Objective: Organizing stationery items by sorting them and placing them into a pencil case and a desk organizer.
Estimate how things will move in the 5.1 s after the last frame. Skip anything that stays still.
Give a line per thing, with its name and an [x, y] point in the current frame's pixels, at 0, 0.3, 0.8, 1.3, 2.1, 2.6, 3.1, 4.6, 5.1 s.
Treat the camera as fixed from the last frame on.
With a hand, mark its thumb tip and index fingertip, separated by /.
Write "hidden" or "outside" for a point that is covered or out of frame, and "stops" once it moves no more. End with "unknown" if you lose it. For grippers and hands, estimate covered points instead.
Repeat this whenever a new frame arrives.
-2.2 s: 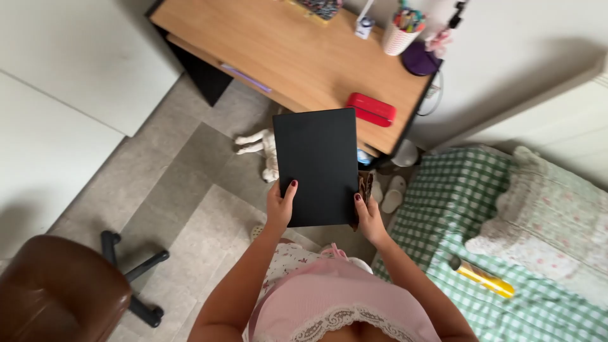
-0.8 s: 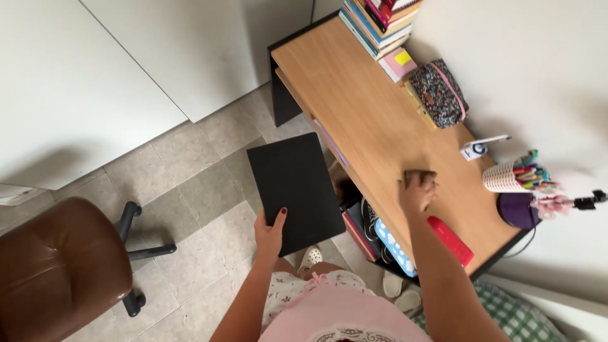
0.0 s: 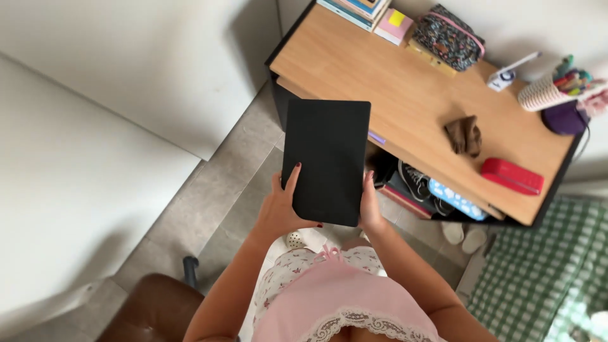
black tablet with folio cover: [326, 161] [326, 155] [348, 131] [325, 86] [295, 67] [311, 80] [353, 80] [338, 42] [340, 52]
left hand: [323, 225]/[299, 162] [298, 226]/[277, 156] [302, 191]/[295, 179] [280, 132]/[281, 124] [264, 73]/[271, 73] [283, 86]/[288, 88] [317, 74]/[320, 80] [310, 36]/[315, 36] [312, 47]/[317, 45]
right hand: [367, 163]/[352, 156] [365, 167]/[354, 160] [381, 139]/[383, 135] [340, 70]/[335, 76] [319, 48]/[315, 16] [330, 44]/[313, 25] [404, 41]/[397, 20] [397, 48]/[406, 39] [405, 53]/[415, 49]

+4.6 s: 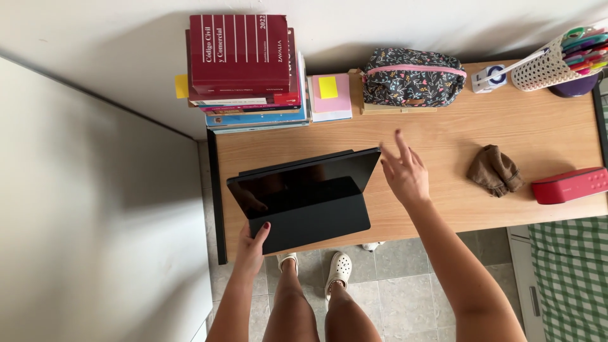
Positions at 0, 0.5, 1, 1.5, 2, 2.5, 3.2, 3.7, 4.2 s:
black tablet with folio cover: [303, 197] [311, 197] [318, 194] [328, 187] [334, 181] [405, 105] [419, 74] [415, 72] [414, 69]
floral pencil case with pink zipper: [413, 78] [413, 78] [406, 80] [408, 82] [432, 91] [491, 222] [418, 203] stops
left hand: [267, 224]/[267, 209] [276, 225]/[274, 208] [284, 221]/[283, 210] [293, 216]/[289, 205] [300, 209]/[295, 200] [360, 139]/[348, 131] [377, 101]/[355, 97] [370, 106]/[349, 91] [382, 118]/[351, 92]
right hand: [382, 158]/[387, 143] [392, 151]/[402, 141] [431, 80]/[427, 71] [456, 88]/[456, 69] [484, 106]/[485, 97] [561, 247]/[559, 243] [483, 197]/[469, 195] [442, 105]/[448, 94] [443, 104]/[448, 94]

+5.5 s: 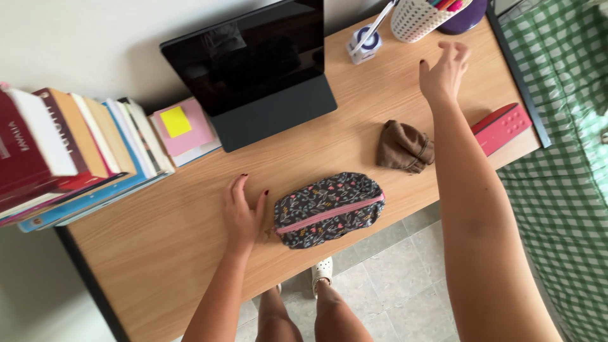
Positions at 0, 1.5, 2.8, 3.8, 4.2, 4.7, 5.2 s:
black tablet with folio cover: [258, 76] [258, 76] [271, 73] [258, 151] stops
floral pencil case with pink zipper: [329, 210] [329, 210] [329, 210] [330, 201] [317, 206] stops
glossy black case: hidden hidden hidden hidden [314, 222] [314, 222] [261, 222]
left hand: [263, 191]/[245, 176] [261, 188]/[247, 178] [247, 125]/[228, 118] [287, 238]/[276, 222] [285, 251]/[259, 229] [290, 207]/[293, 209] [288, 252]/[253, 216]
right hand: [427, 59]/[439, 47] [356, 54]/[374, 41] [336, 90]/[336, 73] [289, 226]/[282, 218] [374, 185]/[377, 184] [322, 265]/[319, 261] [320, 259]/[316, 256]

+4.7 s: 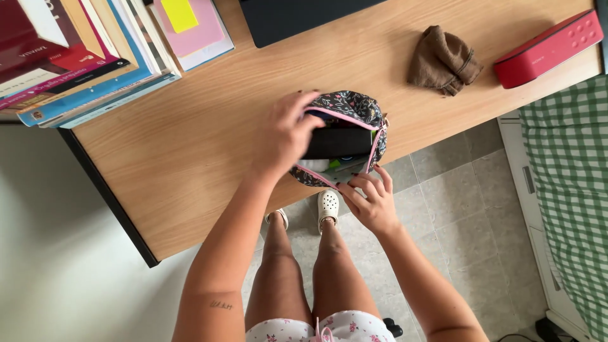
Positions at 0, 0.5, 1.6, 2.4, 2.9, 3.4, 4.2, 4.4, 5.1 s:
glossy black case: [338, 143] [282, 128] [223, 134] stops
thick pink and white pen: hidden [348, 131] [348, 131] [348, 131] [342, 138] [248, 106] [276, 96] [271, 111] [271, 111]
blue and gray pencil sharpener: hidden [319, 122] [319, 122] [319, 122] [319, 122] [319, 122] [319, 122] [319, 122] [334, 133]
left hand: [312, 122]/[316, 124] [311, 165]/[274, 121] [332, 128]/[345, 104] [332, 133]/[327, 132] [342, 138]/[338, 125] [226, 92]/[255, 93] [274, 108]/[267, 93] [289, 109]/[287, 95] [334, 148]/[336, 118]
right hand: [341, 189]/[339, 185] [340, 183]/[336, 180] [348, 156]/[361, 106] [342, 168]/[376, 112] [341, 162]/[374, 109] [342, 161]/[372, 112] [344, 162]/[375, 113] [344, 163]/[380, 110] [346, 166]/[384, 114]

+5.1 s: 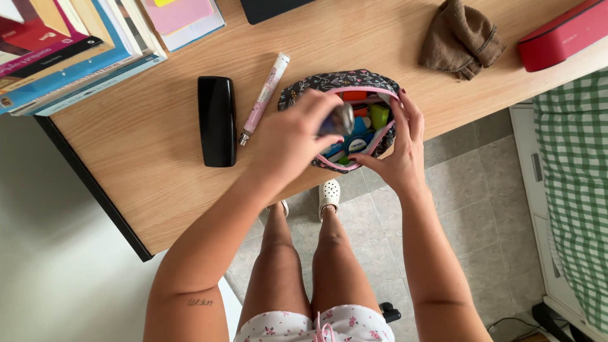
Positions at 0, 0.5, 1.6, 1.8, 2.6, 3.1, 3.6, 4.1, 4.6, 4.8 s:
floral pencil case with pink zipper: [341, 119] [341, 120] [340, 120] [341, 115] [337, 120] [328, 120] [333, 119] [336, 115] [333, 104] [333, 104]
blue and gray pencil sharpener: [336, 121] [290, 90] [253, 51] stops
white cotton wad: [307, 142] [307, 142] [307, 142] [333, 104] [343, 100] stops
yellow sticky note: [304, 121] [304, 121] [304, 121] [304, 121] [296, 134] [275, 169] [222, 97] [177, 37] outside outside
yellow sticky note: hidden hidden hidden hidden hidden [302, 125] [302, 125] [302, 125] [328, 140] [323, 149]
left hand: [336, 137]/[338, 103] [312, 116]/[296, 85] [263, 72]/[248, 37] [304, 127]/[300, 123] [315, 143]/[301, 109] [305, 155]/[308, 154] outside unknown
right hand: [349, 156]/[392, 98] [349, 154]/[387, 101] [316, 172]/[320, 150] [326, 169]/[343, 123] [330, 124]/[327, 118] [336, 145]/[342, 146] [347, 155]/[344, 154] [341, 142]/[333, 136] [344, 128]/[332, 138] [333, 134]/[328, 145]

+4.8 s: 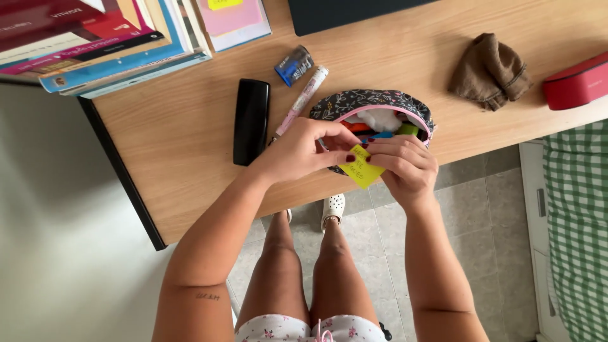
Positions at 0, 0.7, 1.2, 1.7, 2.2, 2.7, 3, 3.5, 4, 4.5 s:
floral pencil case with pink zipper: [372, 125] [370, 133] [371, 135] [373, 138] [371, 141] [376, 142] [372, 137] [372, 137] [372, 137] [370, 142]
white cotton wad: [380, 120] [380, 120] [380, 120] [380, 120] [380, 120] [380, 120] [309, 108] [288, 129] stops
yellow sticky note: [361, 165] outside hidden hidden hidden hidden hidden hidden hidden hidden
blue and white card: [378, 137] [378, 137] [378, 137] [378, 137] [363, 123] [378, 125] [272, 122] [257, 130] stops
orange and pink pens: hidden hidden hidden hidden [372, 147] [372, 147] [335, 146] [448, 177] [327, 228] [330, 211]
purple pen: hidden hidden hidden hidden hidden hidden hidden [356, 144] [356, 144] [370, 151]
left hand: [357, 157]/[361, 145] outside outside [360, 164]/[377, 142] [339, 128]/[346, 124] [352, 130]/[362, 123] [262, 133]/[259, 122] [243, 136]/[232, 121] [335, 208]/[336, 193] [323, 187]/[326, 188]
right hand: [370, 151]/[365, 162] [372, 158]/[379, 148] [363, 184]/[365, 180] [370, 194]/[365, 189] [378, 198]/[375, 193] [379, 183]/[374, 175] [349, 154]/[350, 142] [440, 172]/[424, 159] [369, 199]/[353, 186] [342, 148]/[348, 148]

